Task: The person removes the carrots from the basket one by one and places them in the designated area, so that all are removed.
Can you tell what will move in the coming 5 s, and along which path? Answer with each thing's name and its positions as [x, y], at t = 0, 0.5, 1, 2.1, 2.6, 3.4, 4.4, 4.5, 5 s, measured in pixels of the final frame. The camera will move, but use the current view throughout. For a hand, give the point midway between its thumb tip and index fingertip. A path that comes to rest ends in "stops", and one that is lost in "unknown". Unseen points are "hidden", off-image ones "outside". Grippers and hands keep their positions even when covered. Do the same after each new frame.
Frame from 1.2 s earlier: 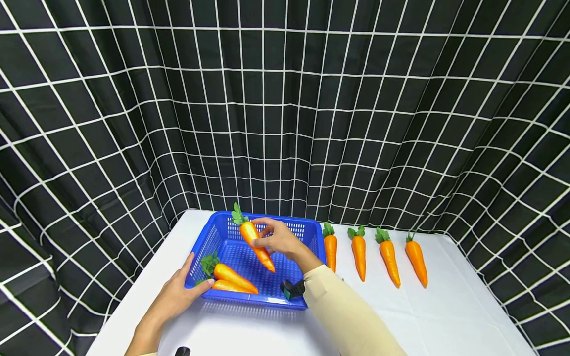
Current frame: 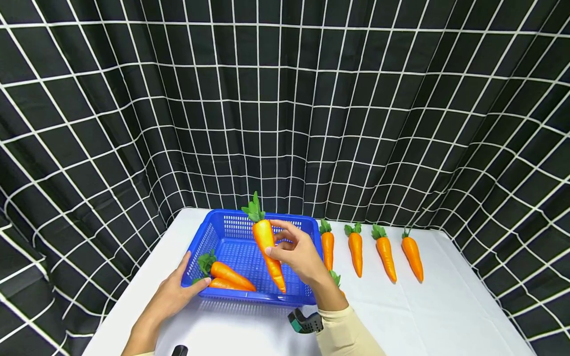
orange toy carrot with green leaves: [268, 250] [281, 258] [298, 263] [342, 269] [358, 279] [374, 295] [376, 311] [376, 312] [374, 316]
right hand: [273, 236] [287, 242] [304, 247] [351, 253] [367, 263] [382, 279] [383, 294] [383, 295] [382, 302]

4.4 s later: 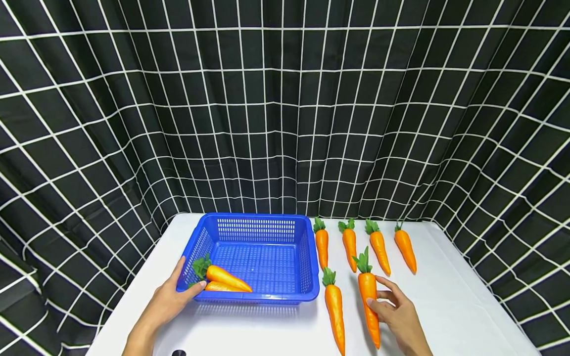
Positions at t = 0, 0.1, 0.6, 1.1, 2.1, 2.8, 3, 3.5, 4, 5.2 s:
orange toy carrot with green leaves: [370, 305] [370, 306] [368, 310] [368, 310] [370, 314] [368, 314] [369, 314] [368, 314] [368, 315] [356, 296]
right hand: [376, 288] [376, 289] [375, 295] [375, 296] [377, 302] [377, 302] [378, 302] [377, 301] [385, 297] [376, 255]

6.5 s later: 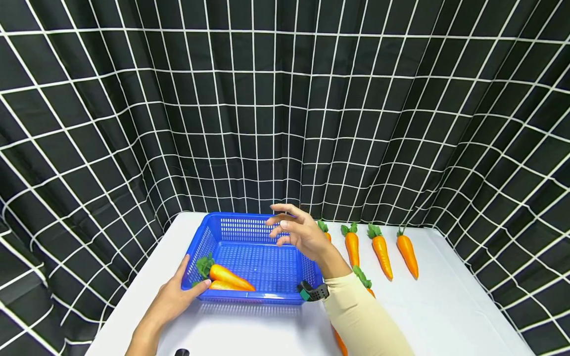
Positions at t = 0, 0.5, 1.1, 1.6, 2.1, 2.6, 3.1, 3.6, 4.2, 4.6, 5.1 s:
orange toy carrot with green leaves: [230, 278] [230, 278] [230, 278] [230, 278] [230, 278] [232, 280] [234, 278] [231, 268] [234, 253] [237, 253] [242, 259]
right hand: [281, 217] [252, 221] [238, 240] [232, 258] [231, 270] [234, 280] [237, 277] [236, 267] [239, 251] [243, 250] [250, 257]

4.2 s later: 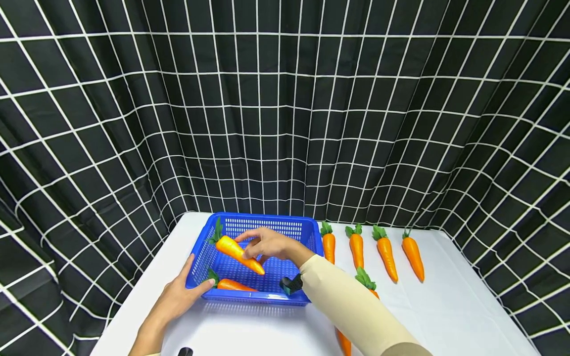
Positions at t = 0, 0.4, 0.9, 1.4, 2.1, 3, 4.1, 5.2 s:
orange toy carrot with green leaves: [238, 253] [240, 253] [246, 259] [255, 264] [274, 266] [310, 261] [365, 265] [405, 277]
right hand: [243, 251] [246, 250] [253, 257] [264, 261] [284, 261] [321, 258] [376, 261] [418, 273]

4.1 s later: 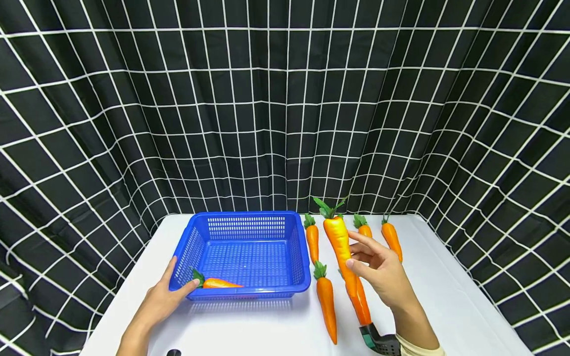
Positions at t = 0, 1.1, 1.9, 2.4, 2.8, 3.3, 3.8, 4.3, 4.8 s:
orange toy carrot with green leaves: [342, 252] [382, 260] [396, 273] [396, 285] [395, 291] [393, 296] [393, 300] [396, 305] [391, 308]
right hand: [352, 247] [393, 256] [405, 268] [406, 280] [404, 287] [402, 292] [402, 298] stops

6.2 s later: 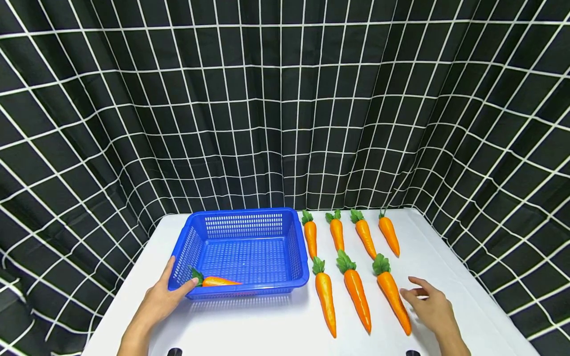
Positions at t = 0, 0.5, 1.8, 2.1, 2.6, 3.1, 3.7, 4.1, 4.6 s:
right hand: [410, 285] [417, 265] [354, 233] [327, 225] [301, 223] [274, 223] [252, 223] [242, 228] [232, 240]

